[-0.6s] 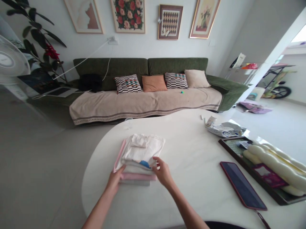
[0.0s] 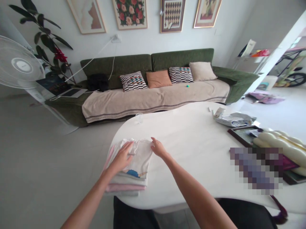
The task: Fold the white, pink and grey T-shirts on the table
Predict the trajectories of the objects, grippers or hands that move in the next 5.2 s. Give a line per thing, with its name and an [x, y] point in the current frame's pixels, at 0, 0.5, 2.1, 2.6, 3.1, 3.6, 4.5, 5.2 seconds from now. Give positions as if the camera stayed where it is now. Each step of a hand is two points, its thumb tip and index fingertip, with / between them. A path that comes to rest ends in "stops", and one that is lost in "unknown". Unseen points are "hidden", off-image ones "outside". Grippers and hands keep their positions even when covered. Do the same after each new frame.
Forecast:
white T-shirt with colourful cartoon print: [134, 159] [134, 160] [210, 107] [193, 163] [190, 163] stops
left hand: [121, 158]/[118, 146] [121, 179]/[127, 178] [162, 101]/[159, 100] [172, 186]/[174, 183] [181, 157]/[178, 147] [183, 158]/[179, 146] [183, 157]/[177, 145] [182, 155]/[177, 144]
right hand: [154, 147]/[151, 141] [162, 185]/[148, 178] [287, 102]/[279, 100] [244, 185]/[233, 181] [206, 171]/[203, 161] [215, 137]/[216, 136] [185, 135]/[187, 129] [199, 147]/[206, 141]

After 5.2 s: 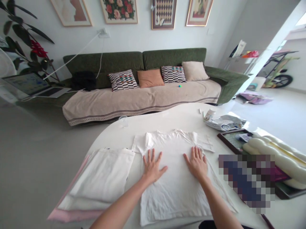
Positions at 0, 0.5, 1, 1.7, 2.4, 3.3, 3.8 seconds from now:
white T-shirt with colourful cartoon print: [175, 175] [177, 171] [175, 168] [186, 169] [184, 169] [183, 168] [177, 175]
left hand: [166, 166]/[161, 152] [140, 140]/[139, 136] unknown
right hand: [186, 155]/[194, 148] [151, 188]/[154, 169] [144, 214]/[140, 205] [173, 204]/[168, 202] [178, 204]/[173, 199] [157, 203]/[161, 181] [216, 194]/[218, 185]

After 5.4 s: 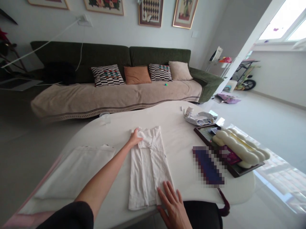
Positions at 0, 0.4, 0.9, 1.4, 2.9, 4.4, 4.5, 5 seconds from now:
white T-shirt with colourful cartoon print: [149, 168] [149, 168] [150, 169] [152, 168] [149, 164] [149, 177] [148, 175] [146, 173]
left hand: [143, 138]/[140, 130] [142, 140]/[143, 135] [139, 135]/[141, 132] [137, 132]/[137, 131] [148, 138]/[143, 129] [134, 159]/[135, 160] [133, 160]/[134, 160] [128, 157]/[125, 153]
right hand: [162, 206]/[157, 189] [161, 204]/[157, 190] [164, 143]/[162, 144] [153, 129]/[154, 127] [158, 207]/[160, 184] [161, 158]/[160, 155] [162, 158]/[161, 153] [160, 154]/[159, 146]

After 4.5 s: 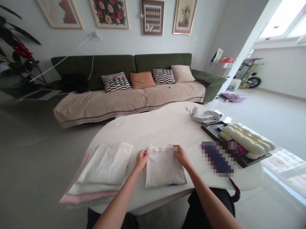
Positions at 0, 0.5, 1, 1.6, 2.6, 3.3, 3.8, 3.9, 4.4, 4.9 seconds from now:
white T-shirt with colourful cartoon print: [164, 167] [162, 165] [161, 165] [161, 165] [161, 162] [170, 155] [171, 146] [173, 141] [181, 128] [183, 124]
left hand: [150, 154]/[150, 154] [145, 152]/[142, 148] [146, 152]/[145, 144] [154, 155]/[154, 147] [153, 191]/[160, 184] [143, 181]/[147, 174] [148, 180]/[150, 172] stops
right hand: [175, 152]/[173, 148] [172, 149]/[171, 142] [169, 152]/[168, 145] [164, 154]/[163, 146] [183, 161]/[177, 155] [186, 162]/[176, 160] [168, 156]/[170, 147] [175, 149]/[174, 141] [175, 138]/[175, 132] [159, 146]/[156, 140]

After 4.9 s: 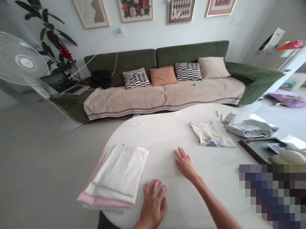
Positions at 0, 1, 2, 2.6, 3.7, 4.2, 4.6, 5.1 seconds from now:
white T-shirt with navy number 7: [122, 169] [131, 171] [199, 160] [190, 169] [187, 180] [186, 175] stops
left hand: [164, 199]/[166, 188] [126, 167]/[125, 167] [160, 108]/[154, 102] [148, 195]/[150, 196] [170, 145]/[170, 138] [172, 141]/[170, 133] [174, 143]/[172, 134] [157, 140]/[156, 134]
right hand: [179, 158]/[176, 149] [152, 168]/[142, 159] [277, 115]/[278, 120] [251, 225]/[239, 218] [216, 147]/[218, 147] [194, 155]/[193, 146] [173, 185]/[176, 167] outside/[157, 209]

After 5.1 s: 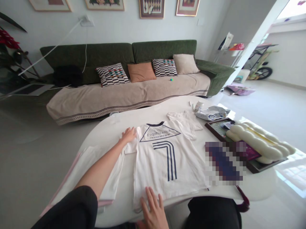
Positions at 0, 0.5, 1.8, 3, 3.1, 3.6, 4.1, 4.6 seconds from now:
white T-shirt with navy number 7: [164, 162] [166, 162] [175, 163] [176, 166] [176, 166] [176, 163] [169, 164] [166, 164]
left hand: [136, 135]/[135, 129] [132, 131]/[129, 131] [158, 122]/[158, 121] [185, 124]/[185, 122] [187, 123]/[185, 121] [183, 119]/[185, 120] [154, 133]/[154, 130] [153, 129]/[155, 129]
right hand: [139, 220]/[138, 198] [146, 205]/[142, 204] [172, 193]/[166, 190] [213, 173]/[209, 163] [213, 172]/[210, 163] [214, 171]/[213, 172] [197, 196]/[184, 181] [183, 201]/[179, 182]

